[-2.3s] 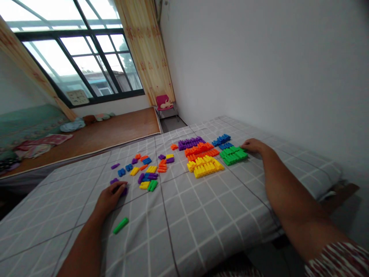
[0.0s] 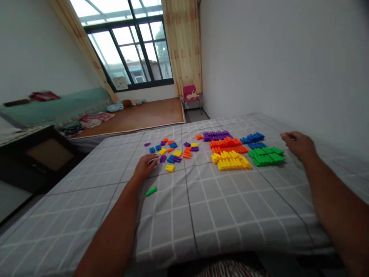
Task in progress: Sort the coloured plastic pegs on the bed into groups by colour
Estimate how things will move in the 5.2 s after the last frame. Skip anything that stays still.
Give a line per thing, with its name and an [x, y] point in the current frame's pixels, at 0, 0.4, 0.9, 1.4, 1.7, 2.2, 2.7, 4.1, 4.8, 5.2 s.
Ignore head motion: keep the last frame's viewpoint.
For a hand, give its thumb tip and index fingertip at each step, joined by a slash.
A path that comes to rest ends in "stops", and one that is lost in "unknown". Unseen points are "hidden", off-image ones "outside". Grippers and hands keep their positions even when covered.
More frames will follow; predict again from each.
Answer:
orange plastic peg block: [187, 155] [187, 155] [191, 152] [232, 130] [220, 136] [224, 141] hidden hidden hidden hidden
narrow orange plastic peg: [187, 150] [187, 150] [187, 150] [187, 150] [187, 150] [187, 150] [187, 150] [229, 141] [225, 147] hidden
left hand: [158, 160]/[160, 158] [174, 166]/[177, 164] [169, 164]/[172, 165] stops
right hand: [281, 135]/[281, 138] [198, 151]/[197, 151] [192, 153]/[190, 150] [232, 132]/[229, 129] [221, 137]/[219, 134] [223, 145]/[221, 139] [194, 153]/[189, 151] [228, 142]/[232, 147] [224, 149]/[231, 154] [232, 135]/[235, 143]

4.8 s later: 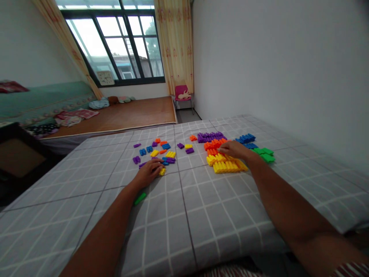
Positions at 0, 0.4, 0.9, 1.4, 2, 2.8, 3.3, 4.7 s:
left hand: [163, 167]/[165, 169] [162, 166]/[165, 167] [161, 165]/[163, 166] [161, 165]/[163, 166] [161, 166]/[163, 167] [152, 160]/[155, 160] [153, 161]/[155, 161] [146, 160]/[148, 161]
right hand: [219, 150]/[226, 155] [227, 137]/[230, 144] [224, 153]/[229, 158] [218, 154]/[222, 158] [213, 152]/[211, 154] [226, 147]/[227, 145] [234, 155]/[235, 154] [169, 159]/[166, 154]

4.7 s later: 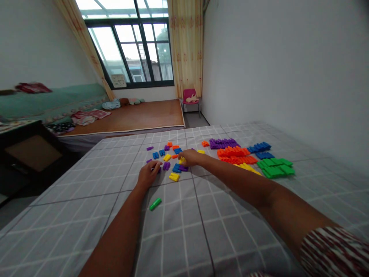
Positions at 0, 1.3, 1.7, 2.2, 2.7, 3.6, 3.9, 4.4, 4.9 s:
wide yellow peg block: [182, 160] [242, 158] [254, 170] [247, 164] hidden hidden hidden hidden hidden
left hand: [160, 164]/[162, 165] [161, 164]/[162, 165] [162, 164]/[162, 165] [180, 158]/[180, 158] [232, 185]/[228, 163] [236, 189]/[232, 166] [237, 189]/[232, 166] [237, 190]/[233, 167] [189, 155]/[186, 147]
right hand: [182, 163]/[179, 159] [246, 159]/[245, 158] [256, 176]/[255, 174] [250, 164]/[246, 163] [240, 162]/[234, 160] [236, 161]/[235, 166] [244, 158]/[242, 164] [245, 162]/[245, 168] [230, 150]/[227, 153]

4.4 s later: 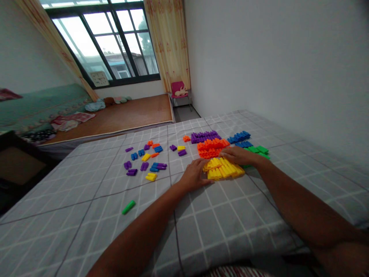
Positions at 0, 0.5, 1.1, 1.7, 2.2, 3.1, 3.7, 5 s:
small orange peg block: [156, 145] [155, 146] [155, 146] [203, 139] [217, 148] hidden hidden hidden
small orange peg block: [150, 143] [150, 143] [150, 143] [150, 143] [150, 143] [148, 145] [196, 141] [188, 145]
purple plastic peg block: [146, 147] [146, 147] [146, 147] [146, 147] [146, 147] [146, 147] [195, 147] [180, 152]
left hand: [213, 184]/[210, 161] [166, 154]/[164, 145] [132, 168]/[136, 165] [131, 168]/[135, 165] [132, 167]/[135, 166] [131, 169]/[136, 168] [131, 169]/[135, 167] [156, 169]/[163, 170]
right hand: [221, 155]/[222, 161] [202, 146]/[202, 149] [152, 149]/[156, 145] [206, 145]/[201, 139] [222, 155]/[219, 151] [151, 148]/[148, 144] [198, 147]/[194, 141] [186, 151]/[183, 143]

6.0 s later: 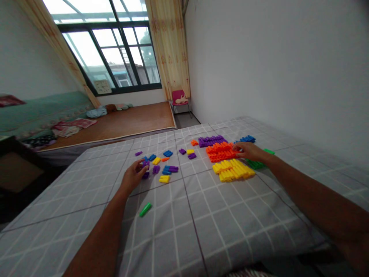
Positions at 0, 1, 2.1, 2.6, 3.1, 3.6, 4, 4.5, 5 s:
wide blue peg block: [168, 154] [168, 154] [168, 154] [168, 155] [168, 158] [226, 137] [250, 143] hidden hidden
left hand: [148, 167]/[146, 161] [144, 171]/[147, 168] [139, 171]/[144, 167] [139, 172]/[144, 167] [139, 172]/[143, 168] [139, 171]/[142, 168] [139, 171]/[141, 168] [133, 169]/[137, 165] [137, 173]/[141, 169]
right hand: [238, 155]/[234, 152] [189, 155]/[187, 150] [181, 174]/[177, 172] [172, 155]/[165, 155] [173, 161]/[166, 160] [227, 141]/[222, 137] [252, 148]/[246, 145] [208, 153]/[206, 153] [145, 165]/[144, 161]

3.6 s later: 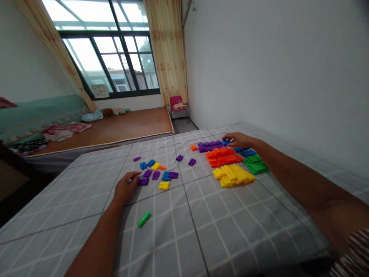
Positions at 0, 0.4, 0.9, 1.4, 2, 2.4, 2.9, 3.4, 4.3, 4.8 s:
wide blue peg block: [226, 142] [249, 148] hidden hidden hidden hidden hidden hidden hidden hidden
blue plastic peg block: [151, 163] [151, 163] [151, 163] [151, 163] [190, 156] [256, 148] hidden hidden hidden hidden
blue plastic peg block: [144, 165] [144, 165] [144, 165] [144, 165] [144, 165] [144, 165] [144, 165] [144, 165] [158, 161] [249, 138]
right hand: [227, 146]/[222, 142] [251, 153]/[245, 150] [209, 157]/[206, 158] [145, 171]/[144, 167] [191, 157]/[190, 155] [256, 141]/[256, 139] [241, 135]/[240, 137] [167, 168]/[166, 167] [156, 168]/[155, 163] [247, 140]/[249, 139]

